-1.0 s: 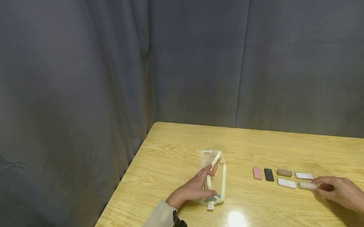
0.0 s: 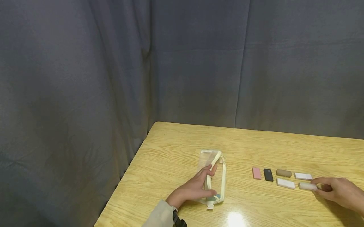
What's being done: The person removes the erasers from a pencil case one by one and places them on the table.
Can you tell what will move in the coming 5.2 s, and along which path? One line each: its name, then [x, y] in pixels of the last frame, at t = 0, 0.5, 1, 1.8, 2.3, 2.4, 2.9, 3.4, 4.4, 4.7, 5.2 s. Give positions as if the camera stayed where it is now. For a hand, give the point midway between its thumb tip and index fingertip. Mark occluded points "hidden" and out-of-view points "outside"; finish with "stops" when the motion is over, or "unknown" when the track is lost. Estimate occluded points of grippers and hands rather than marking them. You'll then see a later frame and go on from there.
right hand: [307, 183] [303, 178] [282, 168] [248, 165] [236, 165] [234, 165] [227, 164] [221, 165] [214, 166] stops

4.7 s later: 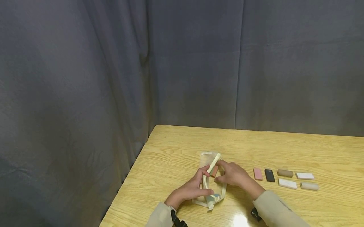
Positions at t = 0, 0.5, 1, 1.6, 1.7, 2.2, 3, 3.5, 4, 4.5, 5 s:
pink and green eraser: [214, 171] [214, 171] [215, 172] [215, 175] [216, 176] [220, 176] [234, 180] [243, 183] [249, 186] [255, 188] [258, 192]
right hand: [214, 168] [213, 169] [214, 170] [215, 173] [216, 173] [220, 174] [232, 177] [242, 181] [247, 184] [252, 186] [254, 188]

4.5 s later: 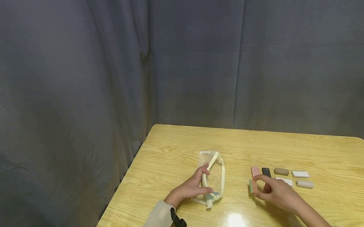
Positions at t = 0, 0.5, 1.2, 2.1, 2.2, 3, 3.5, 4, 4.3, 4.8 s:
right hand: [250, 184] [252, 186] [253, 187] [253, 187] [253, 187] [232, 174] [222, 176] [217, 183] [216, 183] [215, 185]

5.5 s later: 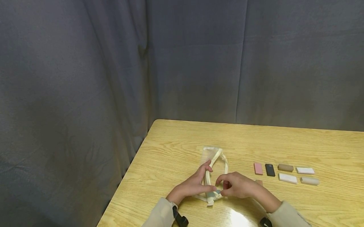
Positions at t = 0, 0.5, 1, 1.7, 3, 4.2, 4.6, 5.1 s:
light blue eraser: [217, 192] [218, 192] [219, 189] [219, 188] [230, 179] [254, 176] [262, 177] [270, 180]
right hand: [217, 185] [218, 187] [218, 186] [218, 185] [232, 176] [256, 174] [263, 175] [271, 178]

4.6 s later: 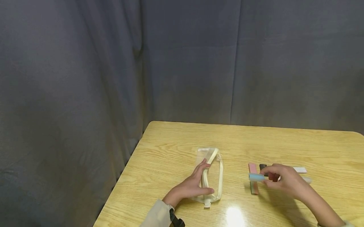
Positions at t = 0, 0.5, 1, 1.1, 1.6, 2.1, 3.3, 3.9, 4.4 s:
light blue eraser: [257, 177] [264, 179] [270, 182] [271, 182] [273, 183] [274, 186] [271, 188] stops
left hand: [211, 172] [210, 170] [211, 171] [211, 170] [211, 171] [212, 173] [215, 177] [216, 179] [216, 180]
right hand: [257, 175] [265, 177] [271, 180] [271, 180] [274, 181] [274, 184] [270, 185] stops

